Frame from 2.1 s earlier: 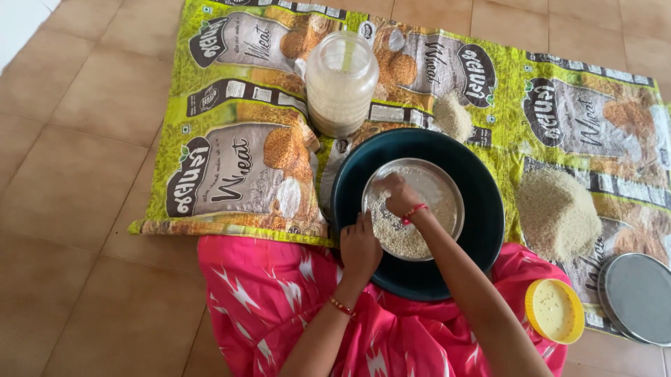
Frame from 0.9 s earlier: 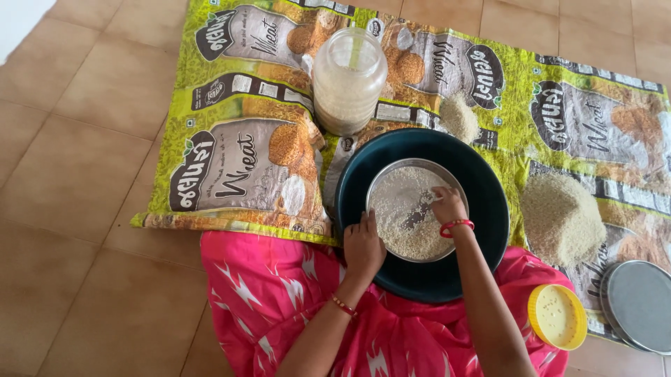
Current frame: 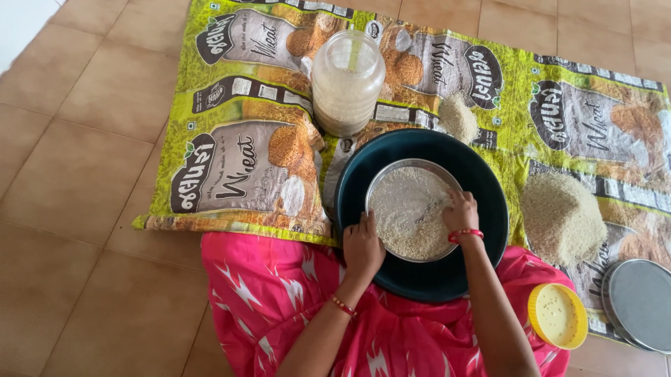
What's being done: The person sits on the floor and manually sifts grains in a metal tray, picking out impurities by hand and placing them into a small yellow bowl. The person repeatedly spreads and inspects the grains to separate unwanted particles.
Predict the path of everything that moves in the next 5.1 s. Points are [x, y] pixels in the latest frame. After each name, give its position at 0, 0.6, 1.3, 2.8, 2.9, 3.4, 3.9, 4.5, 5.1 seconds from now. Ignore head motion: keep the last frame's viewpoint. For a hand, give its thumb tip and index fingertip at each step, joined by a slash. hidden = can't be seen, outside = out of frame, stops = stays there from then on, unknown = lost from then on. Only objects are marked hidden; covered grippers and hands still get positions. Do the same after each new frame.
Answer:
right hand: [451, 208]/[448, 190] [444, 208]/[433, 202] [405, 207]/[408, 203] [411, 209]/[412, 209] [408, 207]/[411, 209] [423, 201]/[427, 202] [420, 209]/[420, 207] [417, 202]/[418, 203] [460, 222]/[459, 220]

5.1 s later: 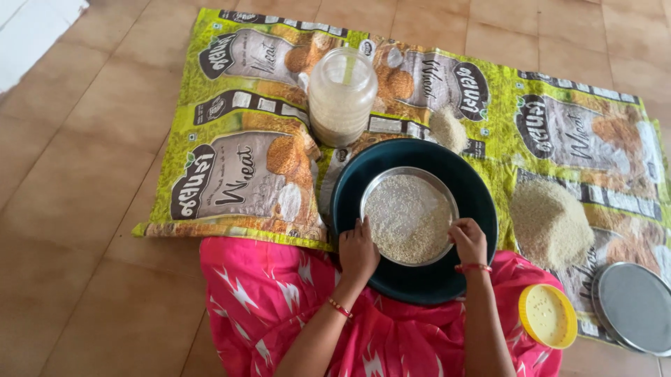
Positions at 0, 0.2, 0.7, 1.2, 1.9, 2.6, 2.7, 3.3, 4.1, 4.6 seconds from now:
small yellow bowl: [548, 315] [548, 315] [548, 315] [548, 315] [537, 305] [453, 268] [454, 267] [457, 259] [445, 256] [441, 251]
right hand: [454, 227]/[453, 225] [488, 243]/[483, 239] [555, 308]/[555, 301] [570, 318]/[578, 317] [551, 316]/[557, 305] [471, 269]/[466, 254] [469, 269]/[465, 253] [472, 268]/[471, 252] [468, 267]/[464, 254] [467, 264]/[462, 254]

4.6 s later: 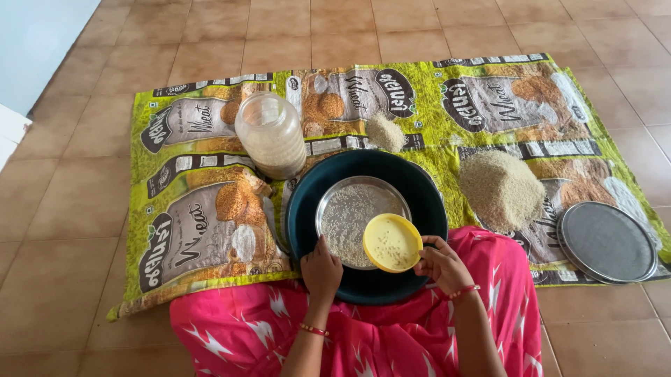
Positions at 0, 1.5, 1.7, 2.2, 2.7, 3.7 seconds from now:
small yellow bowl: [392, 243] [572, 301] [567, 301] [562, 310] stops
right hand: [425, 248]/[420, 240] [573, 319]/[584, 325] [576, 326]/[588, 334] [491, 242]/[488, 238] [340, 234]/[338, 232] [334, 215]/[334, 214]

